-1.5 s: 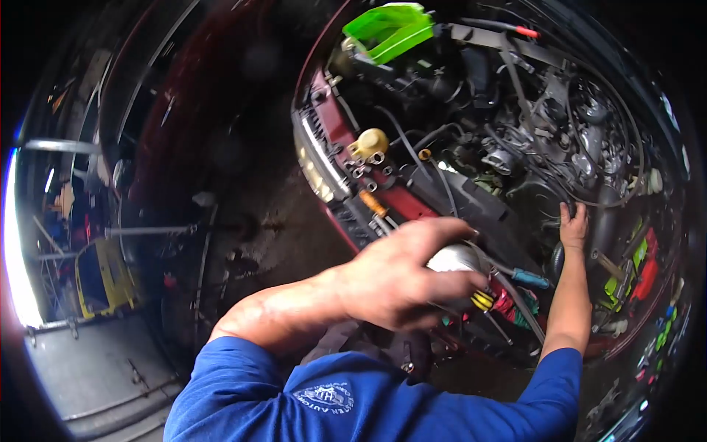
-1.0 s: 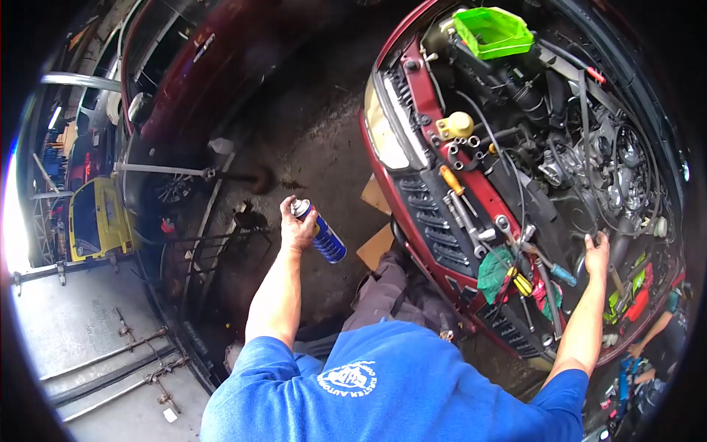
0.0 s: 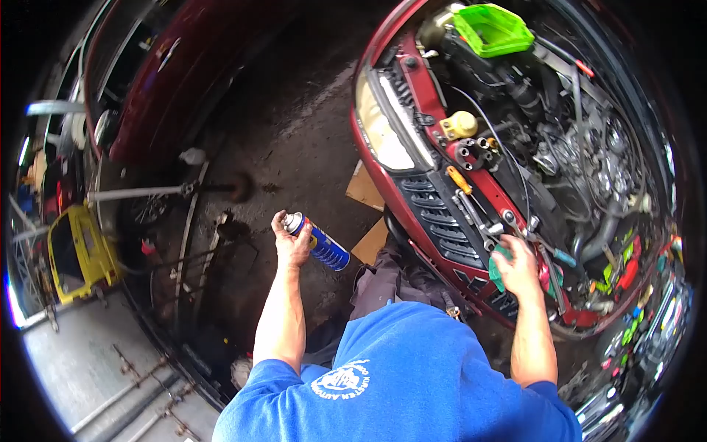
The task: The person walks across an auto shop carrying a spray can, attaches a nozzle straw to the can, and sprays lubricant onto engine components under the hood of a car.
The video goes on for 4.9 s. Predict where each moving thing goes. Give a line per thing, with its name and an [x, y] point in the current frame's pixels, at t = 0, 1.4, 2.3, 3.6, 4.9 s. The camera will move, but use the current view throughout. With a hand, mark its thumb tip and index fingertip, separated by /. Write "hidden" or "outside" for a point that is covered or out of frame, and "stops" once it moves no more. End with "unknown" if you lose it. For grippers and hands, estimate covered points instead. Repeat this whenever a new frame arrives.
blue aerosol spray can: [318, 243] [493, 272] [502, 304] [478, 366] [485, 350]
left hand: [309, 222]/[284, 209] [476, 263]/[478, 250] [501, 282]/[495, 280] [496, 349]/[494, 344] [499, 344]/[500, 341]
right hand: [496, 253]/[503, 235] [488, 288]/[521, 270] [503, 318]/[519, 307] [459, 374]/[480, 376] [470, 355]/[490, 358]

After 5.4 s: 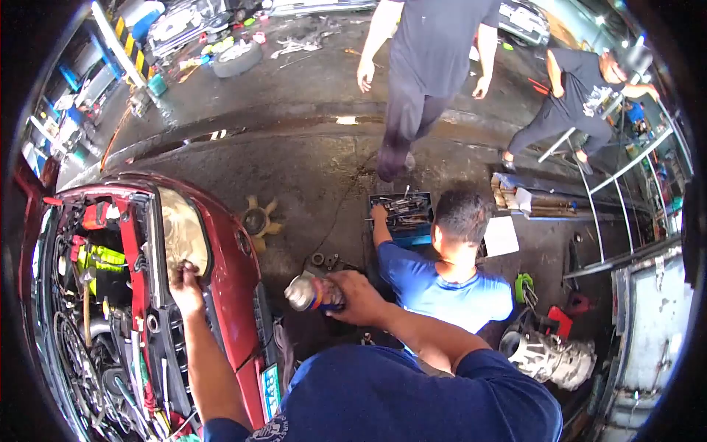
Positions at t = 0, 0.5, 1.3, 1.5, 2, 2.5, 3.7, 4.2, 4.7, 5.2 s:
blue aerosol spray can: [318, 293] [363, 228] [271, 111] [257, 93] [236, 67] [153, 97] [79, 153] [73, 166] [63, 176] [58, 176]
left hand: [188, 260]/[189, 258] [185, 264]/[179, 270] [225, 154]/[218, 149] [209, 131]/[203, 128] [205, 92]/[202, 97] [158, 104]/[150, 114] [80, 149]/[74, 158] [73, 167]/[69, 168] [63, 177]/[59, 179] [57, 175]/[56, 179]
right hand: [333, 308]/[329, 271] [356, 252]/[371, 218] [266, 121]/[276, 106] [252, 101]/[261, 89] [237, 71]/[240, 63] [159, 95]/[152, 94] [84, 151]/[82, 151] [86, 148]/[88, 144] [75, 162]/[76, 161] [82, 156]/[85, 154]

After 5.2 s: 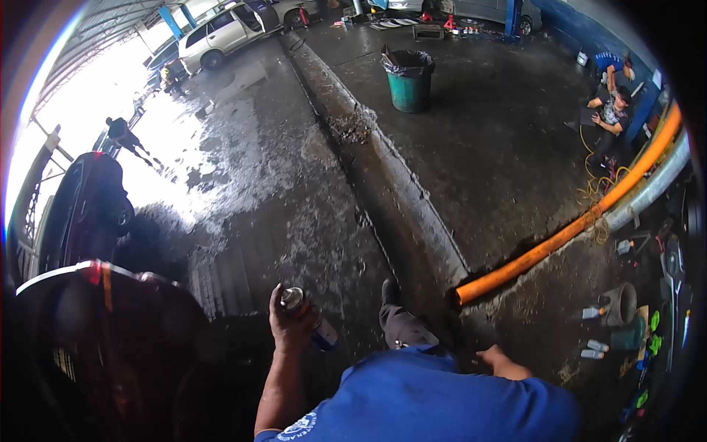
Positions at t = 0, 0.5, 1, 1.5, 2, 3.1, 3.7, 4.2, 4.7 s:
blue aerosol spray can: [309, 319] [280, 158] [320, 63] [332, 33] [320, 24] [310, 8] [309, 6] [308, 4] outside
left hand: [306, 304]/[286, 284] [280, 146]/[261, 141] [323, 59]/[312, 55] [333, 33]/[326, 28] [321, 23]/[318, 21] [310, 6]/[305, 7] [305, 4]/[302, 6] [305, 2]/[302, 3] outside
right hand: [475, 353]/[487, 352] [374, 142]/[385, 136] [422, 139]/[434, 146] [390, 45]/[396, 44] [379, 53]/[385, 55] [353, 28]/[354, 30] [333, 7]/[335, 7] [339, 15]/[340, 16] [327, 2]/[329, 2]

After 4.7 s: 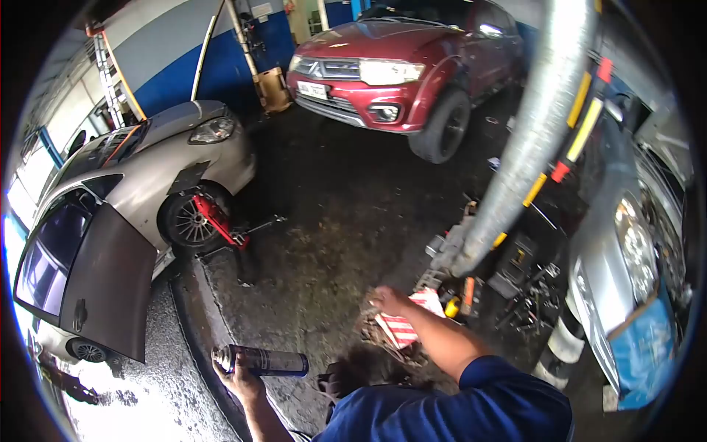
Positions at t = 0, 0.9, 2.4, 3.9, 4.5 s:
blue aerosol spray can: [265, 362] [255, 129] [244, 75] [317, 31] [341, 20]
left hand: [238, 350]/[216, 348] [250, 125]/[240, 125] [242, 72]/[238, 73] [317, 31]/[315, 30] [342, 20]/[342, 19]
right hand: [372, 304]/[377, 293] [357, 190]/[363, 196] [276, 78]/[281, 79] [336, 45]/[339, 46] [348, 37]/[351, 39]

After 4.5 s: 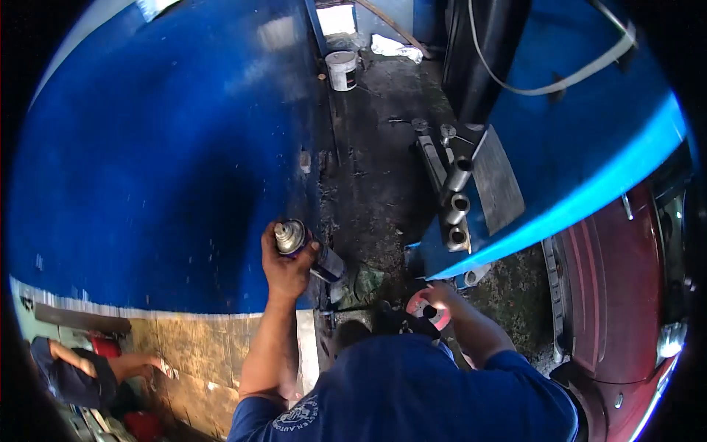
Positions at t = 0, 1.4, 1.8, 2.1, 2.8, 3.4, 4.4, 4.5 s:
blue aerosol spray can: [309, 251] [351, 33] [365, 21] [365, 11] [359, 3] [366, 5] [371, 11] [371, 13]
wooden tool drawer: hidden hidden hidden [351, 39] [351, 39] [350, 33] [365, 30] [365, 30]
left hand: [315, 242]/[283, 219] [355, 30]/[348, 28] [367, 19]/[362, 18] [367, 9]/[362, 10] [360, 2]/[354, 4] [367, 6]/[359, 5] [374, 12]/[367, 12] [375, 12]/[367, 14]
right hand: [421, 295]/[426, 285] [419, 82]/[421, 83] [421, 86]/[420, 89] [421, 49]/[424, 51] [368, 16]/[370, 18] [349, 14]/[350, 15] [370, 16]/[369, 17] [370, 16]/[369, 17]

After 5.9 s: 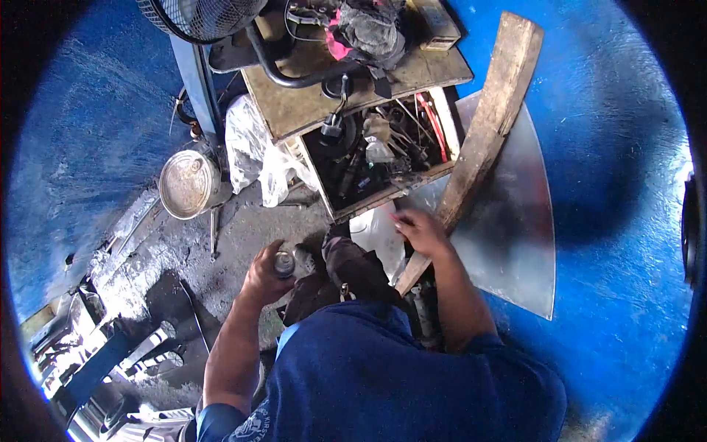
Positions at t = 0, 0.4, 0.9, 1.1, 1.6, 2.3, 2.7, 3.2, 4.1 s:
blue aerosol spray can: [281, 265] [245, 292] [247, 290] [245, 284] [184, 331] [124, 381] [91, 347] [63, 324] [48, 335]
wooden tool drawer: [378, 158] [379, 161] [385, 152] [375, 124] [336, 143] hidden hidden hidden hidden
small red spray nozzle: [394, 218] hidden hidden hidden hidden [102, 383] [73, 352] [48, 327] [45, 334]
left hand: [294, 280]/[281, 241] [256, 290]/[243, 262] [256, 287]/[234, 261] [253, 281]/[231, 259] [175, 326]/[152, 320] [120, 371]/[105, 382] [89, 338]/[80, 350] [61, 316]/[55, 325] [49, 331]/[44, 335]
right hand: [397, 220]/[398, 214] [404, 183]/[399, 179] [401, 161]/[401, 160] [380, 111]/[378, 116] [304, 187]/[305, 191] [101, 379]/[100, 381] [72, 349]/[73, 348] [46, 325]/[48, 323] [44, 333]/[45, 332]

